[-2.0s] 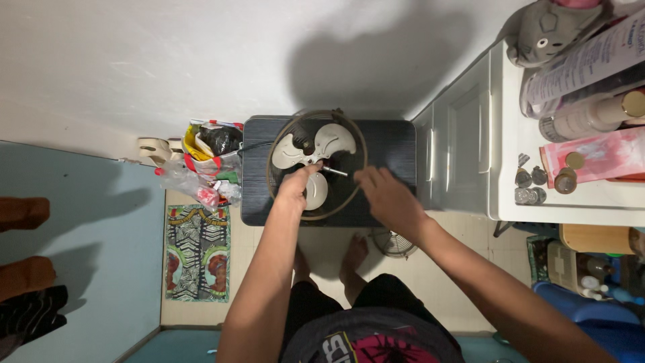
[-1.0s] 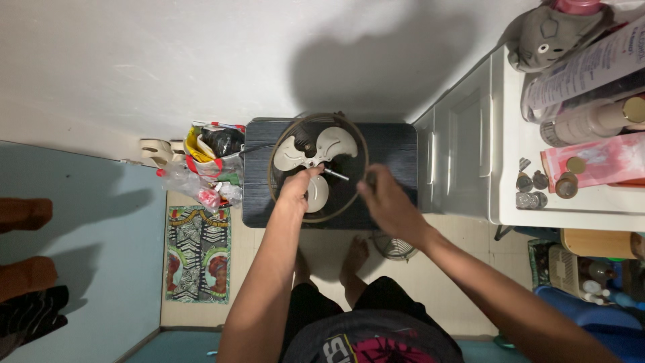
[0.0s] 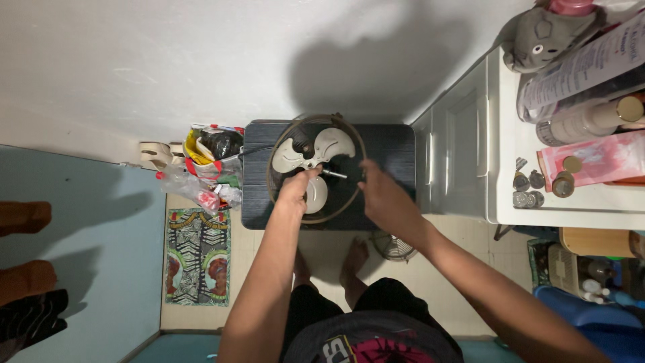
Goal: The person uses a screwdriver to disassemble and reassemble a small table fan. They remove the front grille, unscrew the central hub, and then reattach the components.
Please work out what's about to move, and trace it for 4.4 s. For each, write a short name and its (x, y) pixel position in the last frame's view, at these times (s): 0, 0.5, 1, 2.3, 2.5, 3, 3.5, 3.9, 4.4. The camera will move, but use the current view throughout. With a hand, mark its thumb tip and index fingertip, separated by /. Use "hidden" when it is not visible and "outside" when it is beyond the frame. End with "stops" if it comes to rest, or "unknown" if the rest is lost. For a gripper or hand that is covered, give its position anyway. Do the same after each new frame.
right hand: (361, 188)/(363, 170) (364, 170)/(368, 163) (365, 172)/(365, 173) (360, 178)/(367, 170) (358, 187)/(363, 173) (355, 195)/(354, 182) (360, 191)/(367, 176) (354, 194)/(358, 181) (355, 195)/(357, 184)

